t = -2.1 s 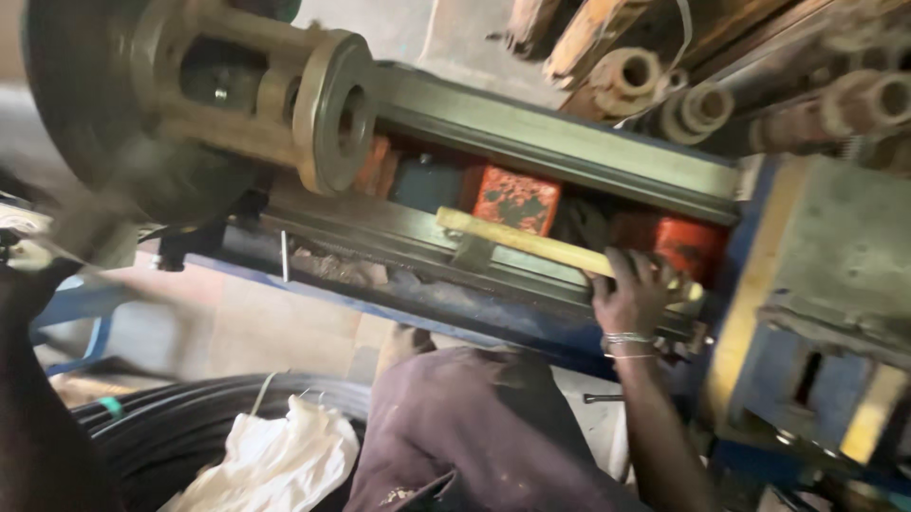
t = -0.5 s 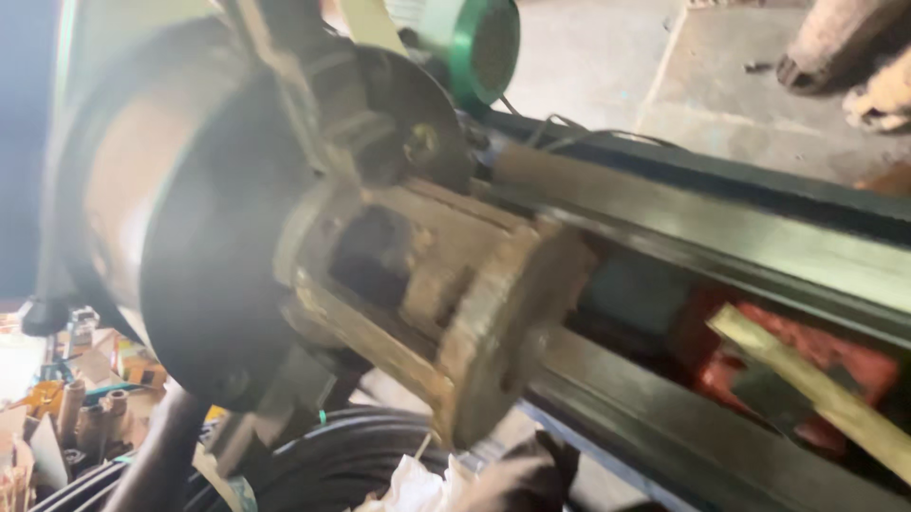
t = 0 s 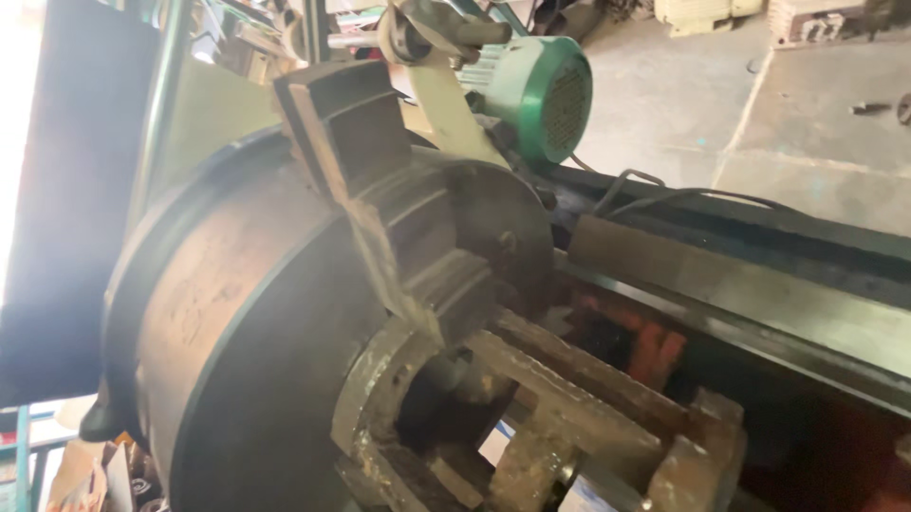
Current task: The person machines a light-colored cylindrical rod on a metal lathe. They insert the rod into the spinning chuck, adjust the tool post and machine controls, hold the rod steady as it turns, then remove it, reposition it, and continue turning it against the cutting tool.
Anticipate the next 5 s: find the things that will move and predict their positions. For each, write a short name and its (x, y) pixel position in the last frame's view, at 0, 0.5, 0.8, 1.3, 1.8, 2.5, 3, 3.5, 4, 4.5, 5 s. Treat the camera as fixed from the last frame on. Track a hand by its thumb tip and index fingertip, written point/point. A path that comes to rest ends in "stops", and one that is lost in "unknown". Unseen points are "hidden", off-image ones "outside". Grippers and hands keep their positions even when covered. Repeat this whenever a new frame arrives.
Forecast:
small piece of sandpaper: outside outside outside outside (666, 422) (698, 483) outside outside outside outside outside
switch lever with black knob: hidden hidden (325, 376) hidden hidden (297, 406) stops
left hand: (292, 440)/(272, 392) (363, 415)/(330, 370) (382, 396)/(350, 372) outside (615, 487)/(613, 477) outside outside (551, 494)/(515, 442) (533, 492)/(519, 454) outside outside

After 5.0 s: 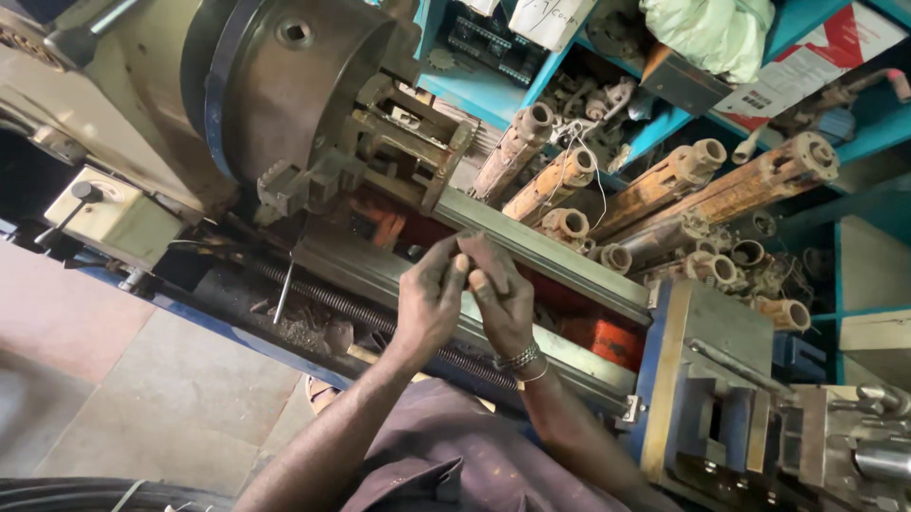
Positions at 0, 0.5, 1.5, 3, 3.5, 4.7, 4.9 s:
small piece of sandpaper: (480, 253) (460, 182) hidden hidden hidden hidden hidden
round lathe chuck: (299, 100) (299, 100) (299, 100) (299, 100) (297, 70) (305, 94) (305, 94)
switch lever with black knob: (67, 216) (67, 216) (67, 216) (93, 213) stops
left hand: (462, 258)/(462, 236) (408, 308)/(400, 272) (311, 313)/(301, 290) (196, 231)/(85, 210) (339, 112)/outside outside outside
right hand: (473, 273)/(472, 239) (449, 181)/(445, 168) (454, 189)/(464, 200) (439, 171)/(455, 200) (436, 174)/(442, 181) (429, 190)/(426, 190) (433, 190)/(429, 193)

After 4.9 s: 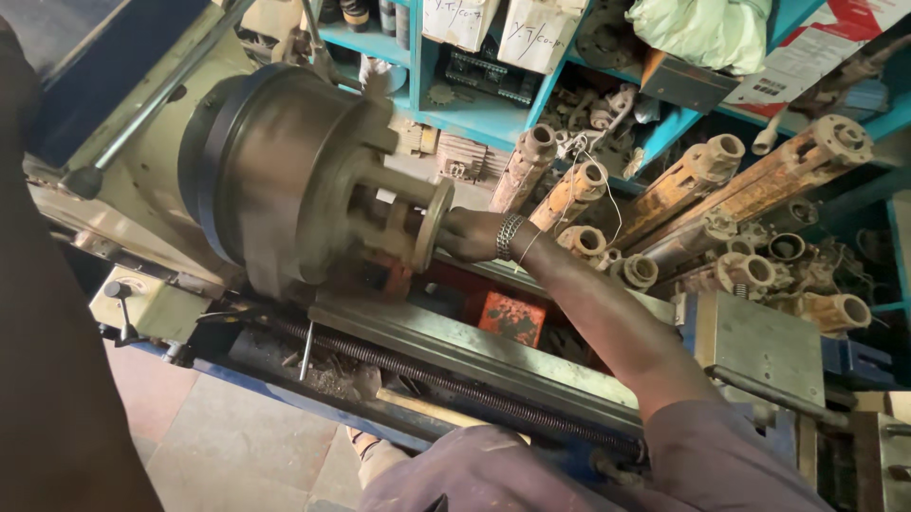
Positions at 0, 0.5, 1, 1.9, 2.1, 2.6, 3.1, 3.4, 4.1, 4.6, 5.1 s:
left hand: (74, 49)/(39, 41) (117, 88)/(92, 76) (95, 85)/(74, 72) outside outside outside (3, 54)/outside (9, 59)/outside (7, 55)/outside (7, 47)/outside outside
right hand: (435, 237)/(433, 238) (441, 242)/(451, 253) (431, 235)/(449, 256) (440, 236)/(435, 248) (442, 230)/(439, 240) (439, 237)/(427, 237) (454, 236)/(464, 252) (451, 239)/(450, 236) (451, 236)/(440, 226) (451, 234)/(451, 239) (446, 234)/(459, 246)

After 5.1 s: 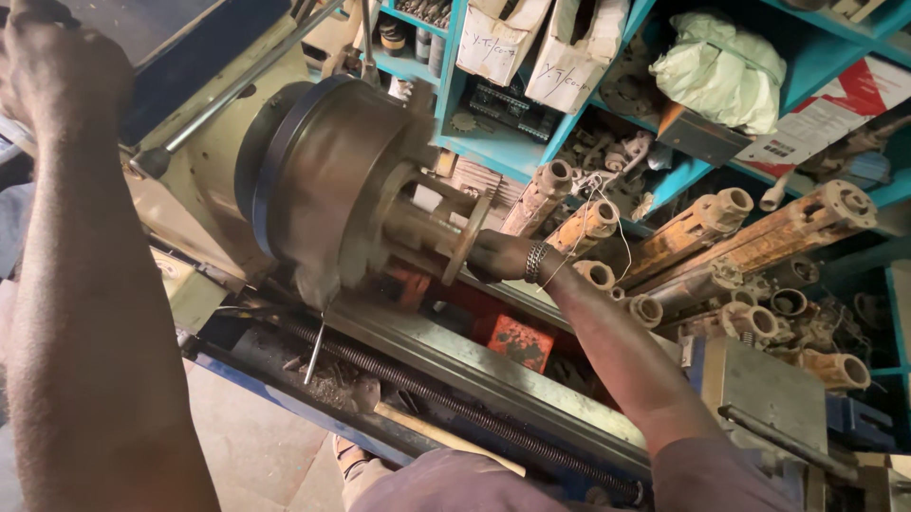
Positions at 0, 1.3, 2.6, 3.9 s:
right hand: (465, 255)/(476, 267) (464, 253)/(465, 270) (463, 259)/(458, 260) (478, 262)/(476, 257)

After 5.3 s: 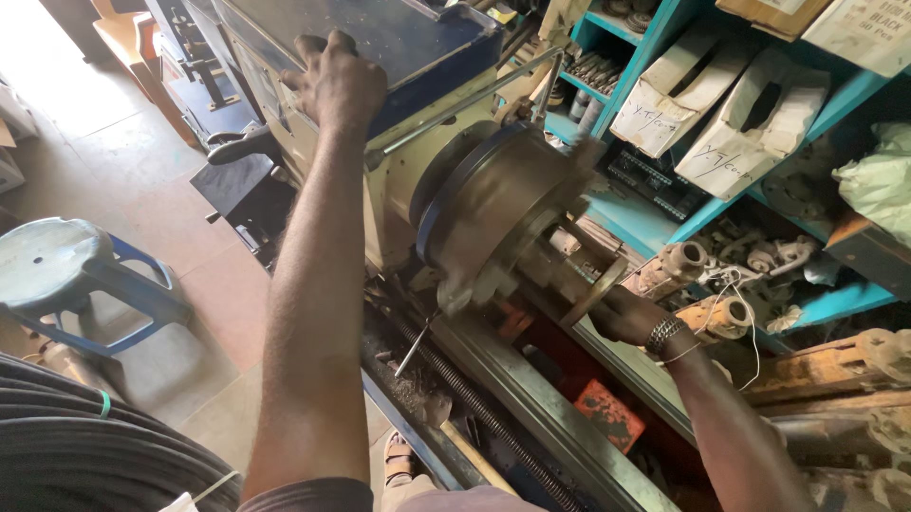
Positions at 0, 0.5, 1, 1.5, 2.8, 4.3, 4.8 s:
right hand: (591, 305)/(599, 322) (591, 301)/(601, 319) (590, 307)/(602, 322) (582, 306)/(580, 305) (577, 307)/(565, 295) (583, 312)/(579, 309) (577, 312)/(576, 309)

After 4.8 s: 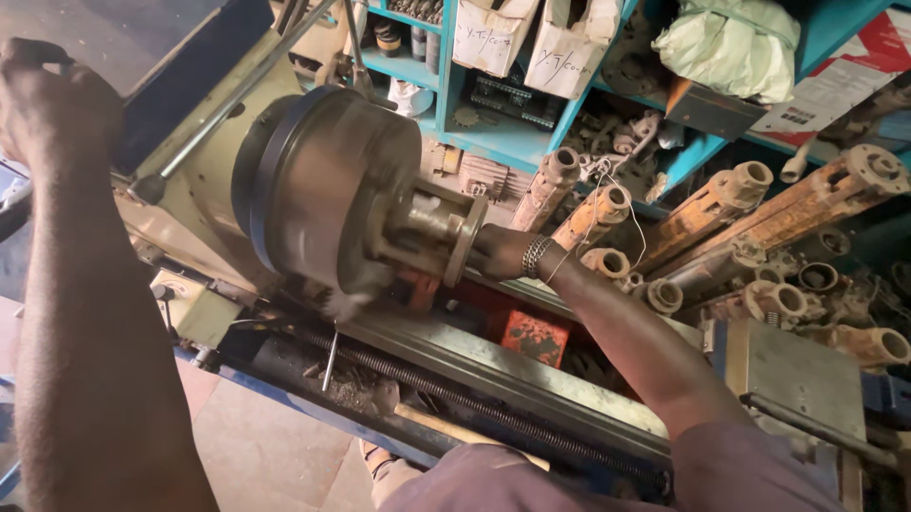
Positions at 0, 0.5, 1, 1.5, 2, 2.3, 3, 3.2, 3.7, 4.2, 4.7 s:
left hand: (76, 78)/(58, 62) (73, 60)/(52, 44) (69, 56)/(47, 32) (79, 53)/(50, 34) (69, 64)/(52, 45) (71, 72)/(53, 52) stops

